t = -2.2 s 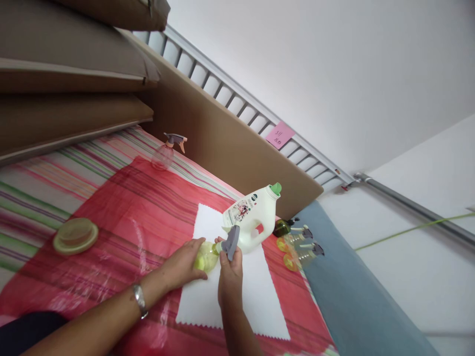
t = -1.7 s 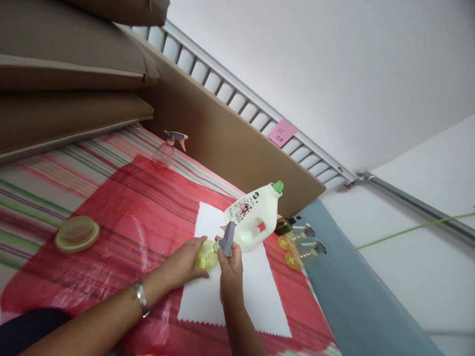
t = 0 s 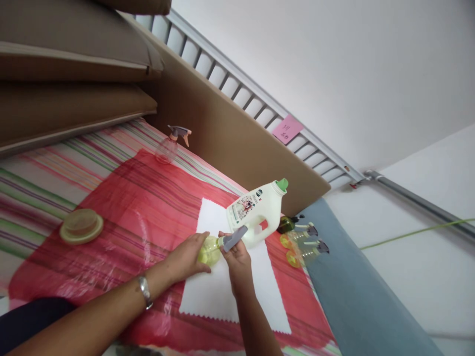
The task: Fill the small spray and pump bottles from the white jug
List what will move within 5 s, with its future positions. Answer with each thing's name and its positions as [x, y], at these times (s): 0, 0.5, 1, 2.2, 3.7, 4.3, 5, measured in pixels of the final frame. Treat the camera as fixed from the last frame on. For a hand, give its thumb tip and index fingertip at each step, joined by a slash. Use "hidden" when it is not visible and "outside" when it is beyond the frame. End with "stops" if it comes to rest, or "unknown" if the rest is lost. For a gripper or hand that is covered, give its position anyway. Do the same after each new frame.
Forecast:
gray and green spray head: [234, 238] [231, 238] [229, 238] [226, 240] stops
left hand: [209, 270]/[211, 234] [210, 271]/[212, 234] [222, 255]/[227, 239] [223, 248]/[223, 240] [224, 256]/[226, 237] [225, 254]/[222, 244] [224, 255]/[222, 244]

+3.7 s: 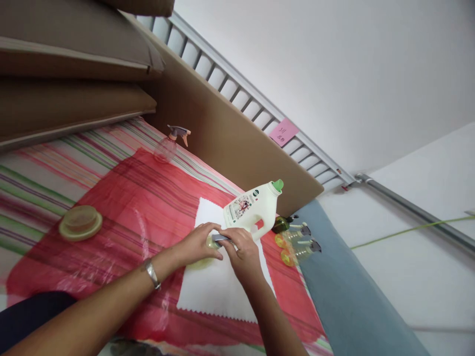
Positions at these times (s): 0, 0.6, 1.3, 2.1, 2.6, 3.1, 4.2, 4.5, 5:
yellow translucent spray bottle: [203, 254] [204, 252] [205, 252] [207, 252] [226, 267] [319, 285] [299, 275] stops
gray and green spray head: [221, 238] [221, 238] [221, 239] [232, 250] [256, 259] [337, 272] [323, 267] stops
left hand: [221, 253]/[223, 235] [222, 251]/[220, 241] [222, 252]/[219, 241] [221, 254]/[224, 242] [224, 275]/[231, 254] [210, 255]/[214, 239] [207, 244]/[214, 235] [209, 247]/[217, 239] [204, 242]/[209, 229]
right hand: [223, 237]/[218, 235] [223, 238]/[217, 236] [222, 239]/[217, 236] [250, 256]/[236, 261] [256, 261]/[255, 264] [335, 269]/[337, 271] [334, 245]/[327, 251] [271, 200]/[266, 194] [186, 138]/[186, 126]

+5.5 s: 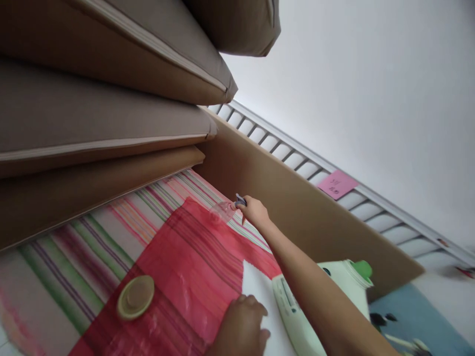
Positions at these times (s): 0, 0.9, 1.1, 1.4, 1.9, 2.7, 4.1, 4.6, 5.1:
pink translucent spray bottle: [222, 213] outside outside outside outside outside outside outside outside
gray and pink spray head: [240, 202] outside outside outside outside outside outside outside outside
left hand: [268, 335]/[271, 317] outside outside outside outside outside/[286, 355] outside outside outside
right hand: [240, 206]/[242, 206] outside outside outside outside outside outside outside [341, 316]/[339, 315]

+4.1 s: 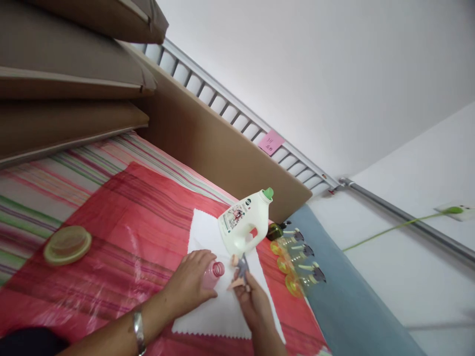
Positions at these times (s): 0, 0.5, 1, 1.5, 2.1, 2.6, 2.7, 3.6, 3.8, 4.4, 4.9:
gray and pink spray head: [240, 269] [217, 254] stops
white jug with green spout: [245, 222] [245, 222] [245, 221] [276, 266] [288, 310] [291, 303] [293, 303] [305, 298] [306, 298] [310, 297] [311, 297]
left hand: [213, 295]/[217, 260] [207, 288]/[217, 257] [205, 286]/[214, 257] [213, 287]/[215, 255] [213, 287]/[216, 255] [213, 288]/[216, 255] stops
right hand: [246, 267]/[243, 267] [231, 257]/[233, 253] [252, 224]/[254, 226] [298, 256]/[297, 258] [296, 308]/[299, 299] [299, 306]/[305, 294] [300, 307]/[306, 292] [304, 304]/[313, 292] [304, 304]/[314, 292] [310, 301]/[322, 293] [311, 301]/[321, 292]

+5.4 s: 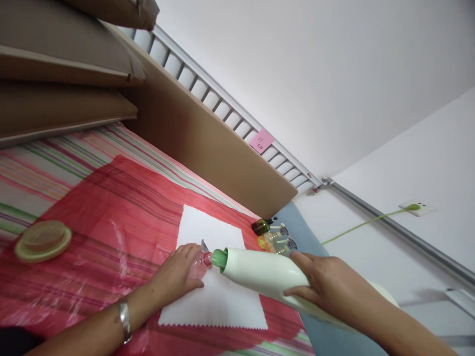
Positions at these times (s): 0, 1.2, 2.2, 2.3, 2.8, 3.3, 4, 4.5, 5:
white jug with green spout: [291, 282] [292, 279] [295, 279] [295, 279] [298, 278] [299, 277] [301, 275] [290, 280] [252, 239]

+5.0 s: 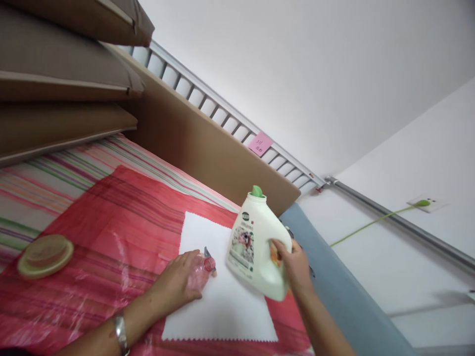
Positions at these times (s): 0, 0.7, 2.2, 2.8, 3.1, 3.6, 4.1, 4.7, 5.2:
pink translucent spray bottle: [199, 274] [182, 235] [199, 272] [197, 271] [197, 272] [195, 270] [196, 270] [195, 270] [194, 262]
gray and pink spray head: [209, 257] [209, 257] [271, 261] [207, 259] [210, 259] [209, 258] [208, 256] [210, 254] [206, 253]
white jug with green spout: [254, 245] [231, 220] stops
left hand: [196, 291]/[204, 256] [188, 247]/[182, 221] [196, 291]/[202, 258] [198, 293]/[200, 255] [197, 293]/[200, 255] [196, 290]/[199, 253] [196, 290]/[198, 253] [198, 289]/[198, 253] [207, 265]/[209, 248]

